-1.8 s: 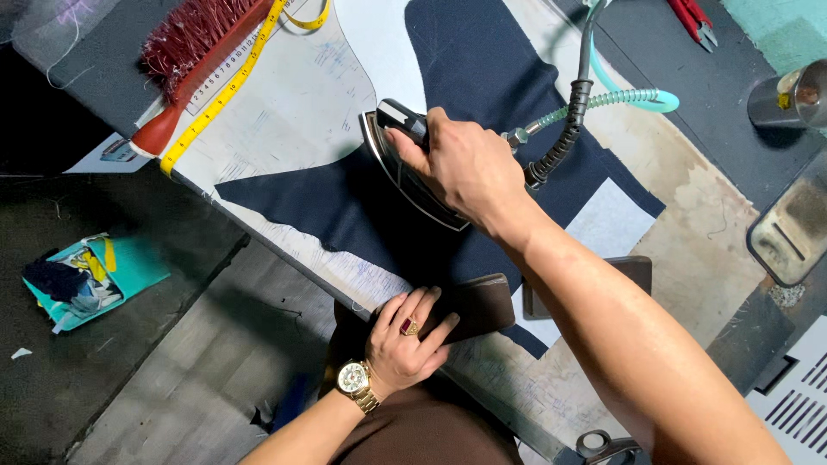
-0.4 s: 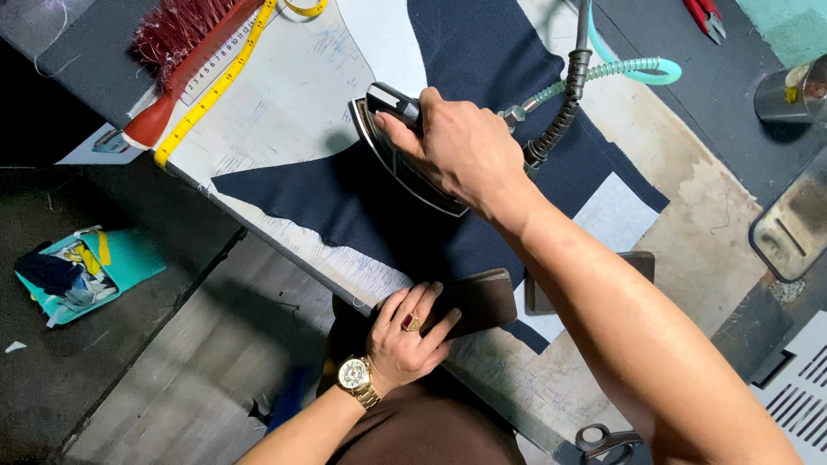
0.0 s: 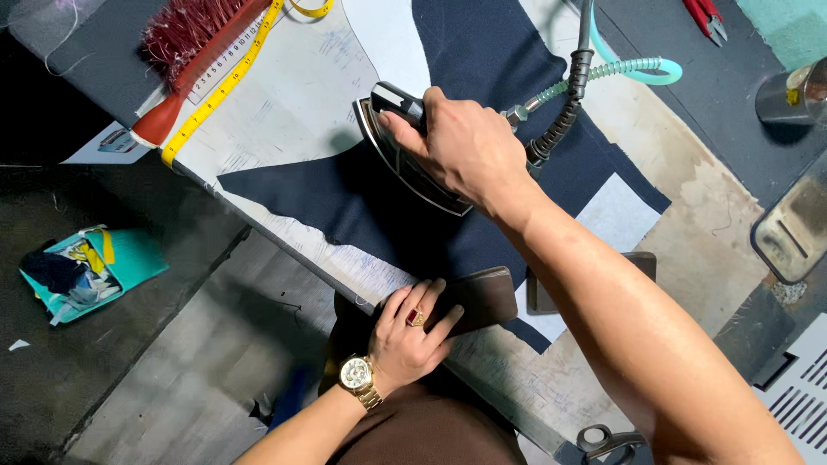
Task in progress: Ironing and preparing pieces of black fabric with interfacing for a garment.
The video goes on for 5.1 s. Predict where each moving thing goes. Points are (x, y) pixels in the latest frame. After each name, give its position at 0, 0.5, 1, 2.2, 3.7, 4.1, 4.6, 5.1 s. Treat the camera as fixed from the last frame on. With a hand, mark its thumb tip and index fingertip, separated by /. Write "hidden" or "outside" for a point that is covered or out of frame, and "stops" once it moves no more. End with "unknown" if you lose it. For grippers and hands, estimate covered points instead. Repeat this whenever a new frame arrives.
steam iron with black handle: (429, 152) (428, 151) (427, 154) (418, 133) (397, 107) (381, 90) (341, 73) (314, 51)
dark wooden pressing block: (468, 301) (486, 259) (512, 241) (505, 230) (499, 229) (481, 218) (463, 209) (437, 196)
left hand: (457, 331)/(459, 308) (492, 284)/(495, 253) (512, 261)/(523, 263) (514, 229)/(509, 259) (504, 206)/(505, 224) (484, 187)/(486, 200) (463, 191)/(461, 188) (436, 194)/(436, 177)
right hand: (383, 118)/(441, 127) (381, 116)/(435, 124) (382, 116)/(432, 129) (371, 94)/(419, 112) (345, 60)/(408, 82) (326, 38)/(391, 60) (281, 25)/(344, 44) outside/(309, 23)

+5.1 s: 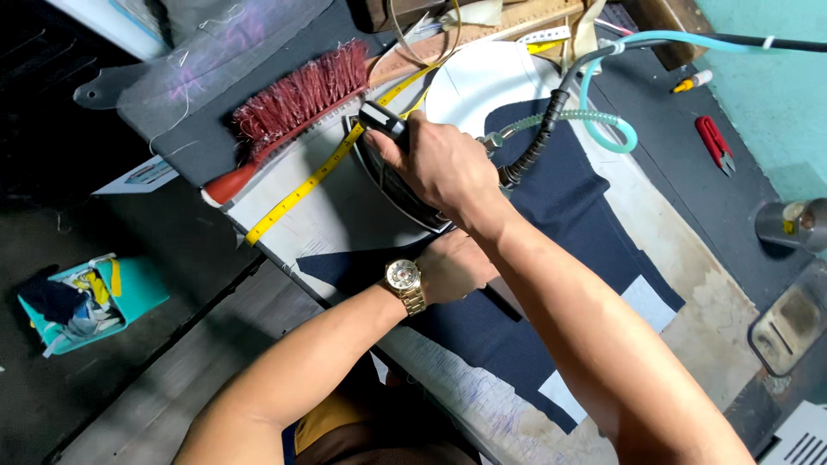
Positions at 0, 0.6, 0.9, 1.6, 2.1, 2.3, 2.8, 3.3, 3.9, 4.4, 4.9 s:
steam iron with black handle: (413, 171) (407, 162) (405, 159) (759, 356) (755, 396) (761, 397) (761, 397) (761, 397) (761, 397) (761, 397) (757, 380)
dark wooden pressing block: (483, 280) (455, 249) (453, 243) (484, 247) stops
dark wooden pressing block: (619, 376) (619, 376) (619, 376) (619, 376) (615, 381) (608, 378) (482, 242) stops
left hand: (485, 281)/(488, 268) (490, 274)/(500, 260) (497, 271)/(511, 257) (471, 274)/(507, 253) (616, 394)/(651, 384) (636, 396)/(644, 380) (520, 281)/(495, 223) (538, 378)/(539, 365) (588, 398)/(593, 385) (601, 408)/(611, 381) (590, 410)/(607, 373)
right hand: (371, 136)/(413, 149) (368, 127)/(406, 141) (369, 118)/(405, 137) (783, 303)/(781, 353) (802, 378)/(811, 381) (781, 411)/(782, 397) (591, 399)/(650, 361) (592, 404)/(648, 358) (584, 403)/(638, 356) (652, 409)/(663, 375) (765, 354)/(758, 369)

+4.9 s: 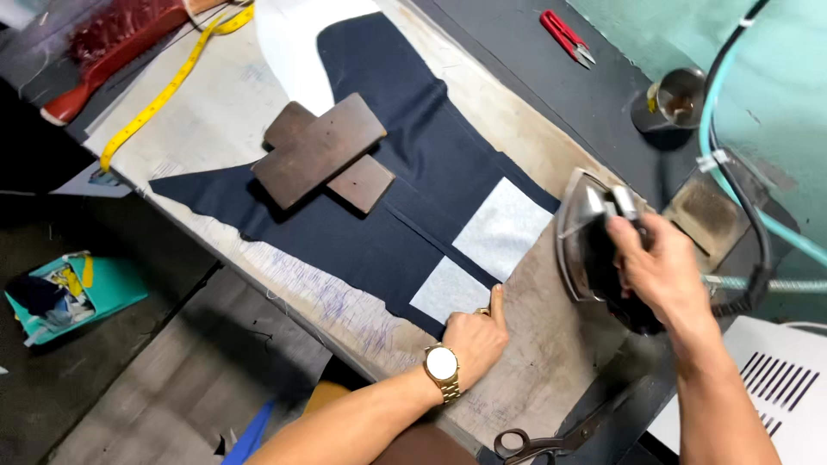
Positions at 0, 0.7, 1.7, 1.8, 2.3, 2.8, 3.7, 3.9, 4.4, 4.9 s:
steam iron with black handle: (614, 252) (442, 240) stops
left hand: (483, 328)/(497, 286) (502, 325)/(499, 289) (509, 319)/(503, 310) (507, 321)/(504, 318) (504, 323)/(500, 322) (509, 319)/(508, 324) (500, 335)/(496, 339) (506, 328)/(501, 324) stops
right hand: (612, 219)/(614, 239) (412, 229)/(456, 227) (409, 229)/(450, 233) (410, 229)/(448, 235) (408, 230)/(451, 234) stops

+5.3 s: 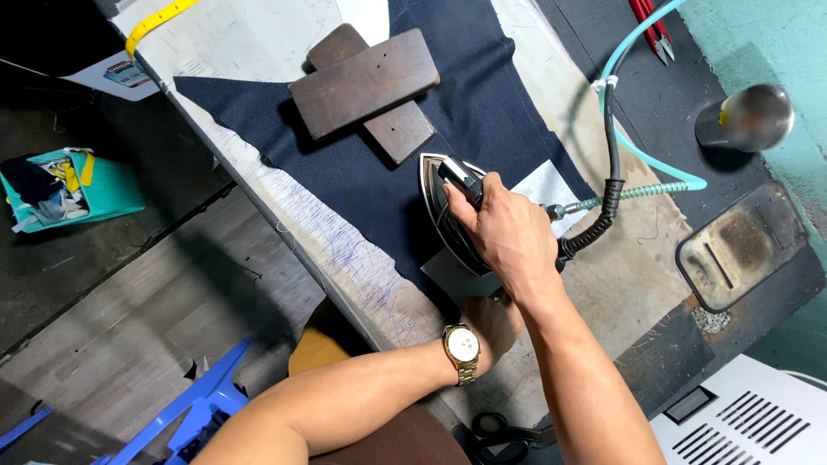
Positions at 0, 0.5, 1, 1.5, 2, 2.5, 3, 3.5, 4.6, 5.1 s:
steam iron with black handle: (473, 213) (469, 210) (469, 213) (467, 210) (468, 211) (468, 213) (478, 225) (494, 238) (503, 244) (510, 253)
dark wooden pressing block: (363, 83) (363, 83) (363, 83) (363, 83) (363, 83) (363, 83) (363, 83) (363, 83) (420, 143) (414, 188)
left hand: (511, 315)/(504, 315) (513, 313)/(511, 295) (510, 312)/(507, 299) (510, 308)/(511, 286) (512, 308)/(510, 280) (512, 309)/(510, 287) (514, 314)/(507, 326) (447, 299)/(464, 286) (420, 185)/(416, 139) (424, 216)/(418, 180)
right hand: (447, 188)/(487, 209) (442, 187)/(484, 203) (443, 188)/(486, 203) (441, 186)/(485, 203) (441, 186)/(486, 201) (443, 188)/(485, 205) (454, 203)/(496, 219) (471, 217)/(508, 233) (476, 229)/(513, 244) (483, 240)/(520, 253)

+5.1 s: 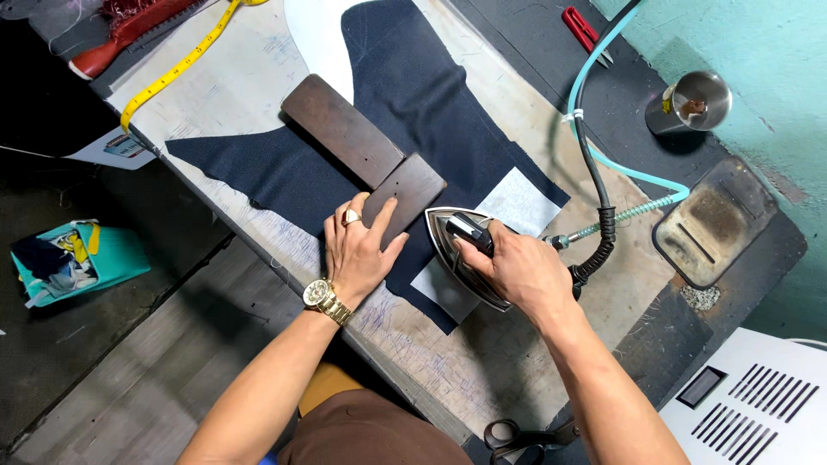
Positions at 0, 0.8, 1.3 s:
left hand: (404, 234)/(393, 201) (396, 221)/(395, 202) (388, 221)/(397, 200)
right hand: (457, 247)/(496, 255) (488, 210)/(505, 211) (495, 189)/(513, 202)

